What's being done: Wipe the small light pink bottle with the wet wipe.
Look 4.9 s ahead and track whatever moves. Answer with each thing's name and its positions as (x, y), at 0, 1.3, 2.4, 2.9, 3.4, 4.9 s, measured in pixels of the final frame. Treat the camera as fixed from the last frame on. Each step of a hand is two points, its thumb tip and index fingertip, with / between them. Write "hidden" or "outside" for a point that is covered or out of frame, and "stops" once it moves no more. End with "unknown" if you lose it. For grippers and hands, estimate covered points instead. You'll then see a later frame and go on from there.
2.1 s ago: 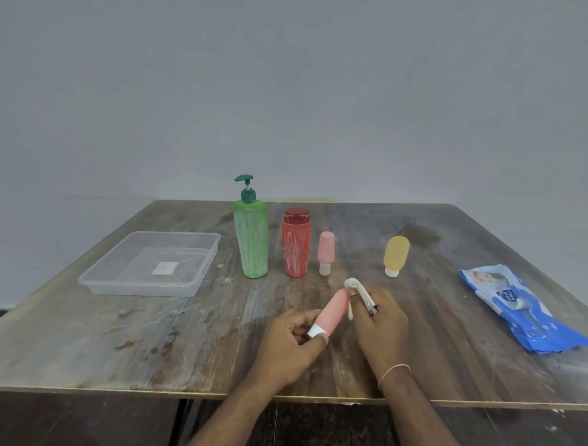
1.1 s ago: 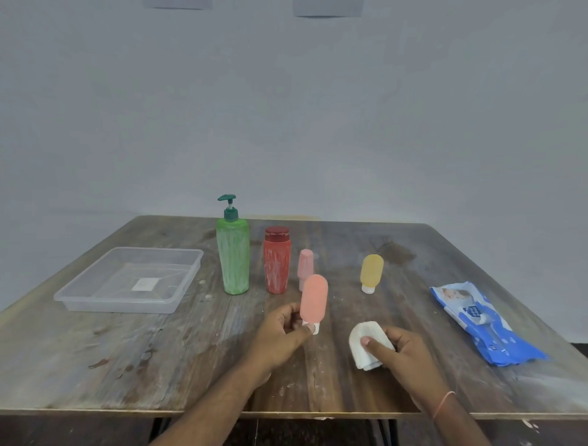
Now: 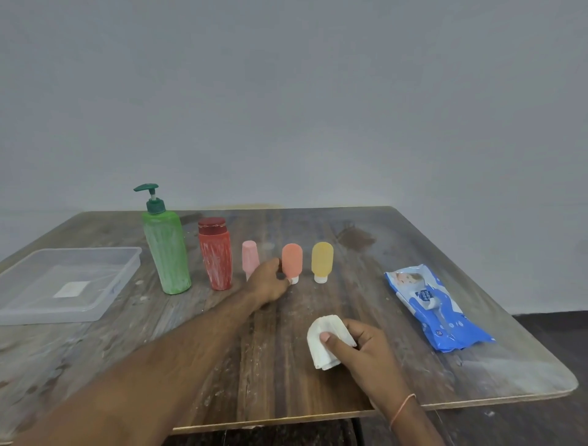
small light pink slim bottle: (251, 260) (250, 261) (227, 303) (223, 304) (223, 304) (235, 309)
white wet wipe: (328, 340) (329, 338) (244, 321) (250, 322) (236, 328) (226, 334)
left hand: (292, 281)/(286, 267) (254, 290)/(249, 271) (228, 331)/(222, 304) (225, 331)/(222, 305) (226, 335)/(223, 304) (225, 344)/(229, 310)
right hand: (325, 333)/(322, 331) (325, 333)/(322, 328) (236, 320)/(237, 314) (240, 319)/(243, 317) (228, 330)/(231, 327) (223, 335)/(223, 320)

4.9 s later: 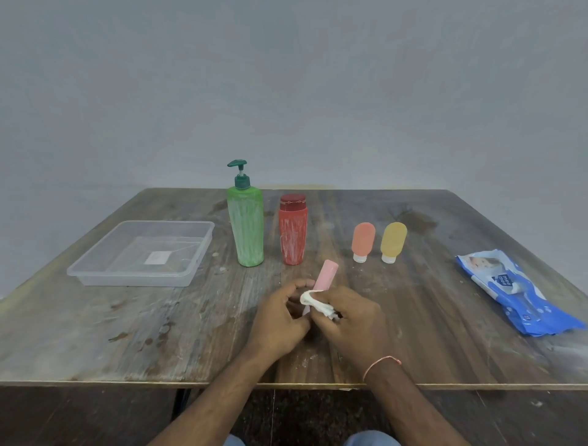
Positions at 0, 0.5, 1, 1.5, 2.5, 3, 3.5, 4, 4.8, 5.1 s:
white wet wipe: (318, 304) (335, 292) (343, 292) (336, 295) (347, 284) (330, 298) (320, 307) (318, 307) (345, 280) (329, 297)
left hand: (313, 314)/(317, 282) (316, 306)/(317, 280) (316, 309)/(318, 280) (316, 309)/(319, 279) (316, 314)/(318, 281) (318, 312)/(317, 282) (312, 312)/(317, 284) (311, 313)/(316, 283) (314, 311)/(318, 283) (308, 303)/(312, 281)
right hand: (315, 306)/(315, 292) (330, 293)/(328, 283) (337, 289)/(337, 287) (330, 294)/(329, 286) (340, 286)/(340, 275) (326, 299)/(322, 285) (313, 306)/(307, 292) (314, 307)/(306, 292) (344, 287)/(339, 271) (329, 298)/(322, 283)

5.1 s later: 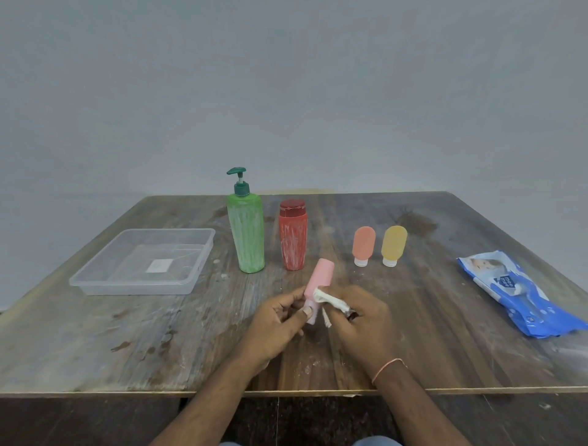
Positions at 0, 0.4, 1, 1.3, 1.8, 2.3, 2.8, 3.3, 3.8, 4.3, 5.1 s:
small light pink slim bottle: (317, 287) (324, 292) (307, 286) (307, 282) (304, 282) (305, 284) (308, 286) (314, 288) (315, 287) (319, 289) (314, 289)
white wet wipe: (331, 302) (345, 288) (326, 301) (324, 302) (328, 299) (333, 297) (333, 304) (325, 313) (328, 308) (314, 315) (333, 303)
left hand: (310, 308)/(313, 286) (318, 313)/(324, 285) (303, 303)/(303, 281) (306, 303)/(303, 281) (305, 308)/(307, 287) (307, 303)/(309, 283) (309, 319)/(304, 287) (313, 323)/(308, 287) (314, 322)/(308, 286) (314, 324)/(313, 286) (318, 318)/(310, 285)
right hand: (331, 304)/(323, 288) (341, 292)/(339, 274) (323, 302)/(321, 285) (322, 303)/(319, 286) (326, 299)/(321, 285) (328, 297)/(326, 285) (327, 302)/(327, 297) (320, 313)/(317, 301) (322, 310)/(321, 295) (314, 316)/(308, 301) (328, 295)/(333, 304)

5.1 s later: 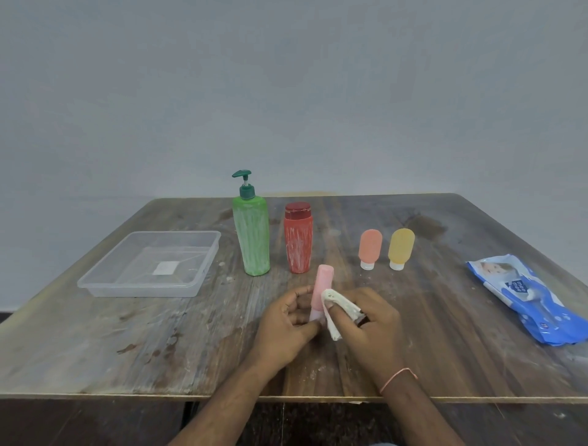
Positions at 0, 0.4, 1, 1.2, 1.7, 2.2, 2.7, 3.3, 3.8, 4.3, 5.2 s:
small light pink slim bottle: (320, 293) (304, 283) (309, 284) (319, 290) (325, 296) (321, 293) (324, 300) (330, 290) (325, 301) (325, 293) (331, 300)
white wet wipe: (339, 307) (335, 302) (341, 300) (349, 295) (345, 295) (336, 304) (340, 296) (331, 306) (345, 296) (357, 290) (360, 287)
left hand: (323, 322)/(316, 289) (313, 313)/(299, 282) (313, 312)/(303, 281) (314, 317)/(315, 282) (316, 322)/(320, 288) (316, 320)/(317, 285) (319, 321)/(317, 287) (320, 316)/(318, 288) (320, 319)/(319, 289) (315, 318)/(315, 285) (322, 327)/(321, 295)
right hand: (334, 300)/(339, 309) (339, 301)/(336, 295) (332, 303)/(345, 290) (339, 297)/(344, 285) (344, 302)/(342, 284) (332, 311)/(328, 294) (339, 306)/(335, 283) (328, 312)/(324, 292) (341, 304)/(334, 282) (347, 293)/(349, 281) (359, 294)/(351, 275)

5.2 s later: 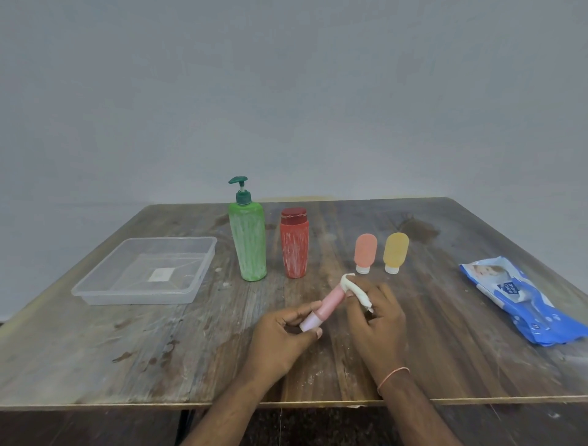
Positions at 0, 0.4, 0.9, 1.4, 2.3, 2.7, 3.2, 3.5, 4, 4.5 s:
small light pink slim bottle: (328, 304) (311, 318) (321, 309) (321, 302) (315, 294) (315, 293) (307, 291) (305, 286) (310, 288) (302, 285)
white wet wipe: (356, 292) (321, 315) (336, 302) (351, 289) (337, 303) (337, 307) (326, 317) (325, 323) (323, 329) (322, 321)
left hand: (319, 331)/(318, 300) (313, 320)/(307, 287) (313, 324)/(309, 292) (311, 320)/(304, 295) (311, 315)/(324, 315) (314, 314)/(322, 310) (306, 309)/(317, 306) (301, 306)/(315, 306) (307, 308)/(320, 307) (298, 303)/(319, 312)
right hand: (355, 298)/(347, 279) (320, 324)/(310, 305) (334, 312)/(328, 291) (353, 306)/(344, 276) (330, 303)/(338, 319) (329, 307)/(328, 306) (318, 315)/(316, 320) (318, 319)/(314, 325) (312, 325)/(308, 327) (315, 318)/(307, 317)

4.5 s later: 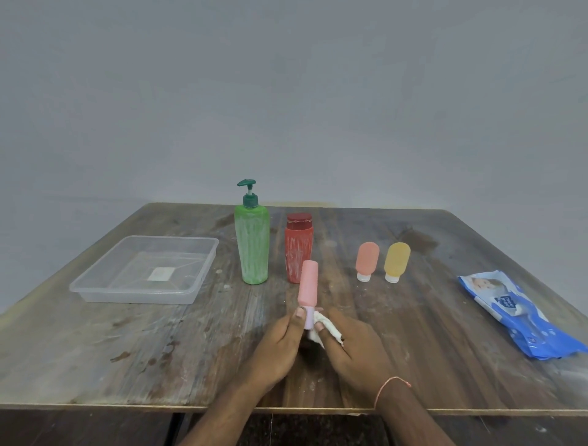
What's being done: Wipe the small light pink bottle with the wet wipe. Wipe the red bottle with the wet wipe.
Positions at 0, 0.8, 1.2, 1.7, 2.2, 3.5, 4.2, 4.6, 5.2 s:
small light pink slim bottle: (308, 291) (311, 289) (307, 288) (333, 278) (337, 259) stops
red bottle: (299, 247) (299, 247) (299, 247) (299, 247) (299, 247) (299, 247) (299, 280) (291, 301) (285, 305)
white wet wipe: (325, 327) (326, 326) (321, 334) (410, 334) (402, 333) (396, 340) (392, 336) (377, 357) (321, 342)
left hand: (303, 309)/(323, 318) (310, 312)/(320, 310) (305, 308)/(316, 310) (337, 300)/(332, 291) (338, 276)/(334, 273) (307, 279)/(294, 254) (306, 276)/(305, 270) (260, 275)/(309, 276) (249, 272)/(301, 279)
right hand: (319, 324)/(311, 323) (317, 324)/(317, 333) (315, 327)/(313, 332) (404, 325)/(403, 348) (399, 326)/(400, 348) (394, 332)/(402, 358) (398, 329)/(395, 355) (377, 350)/(374, 344) (312, 345)/(307, 334)

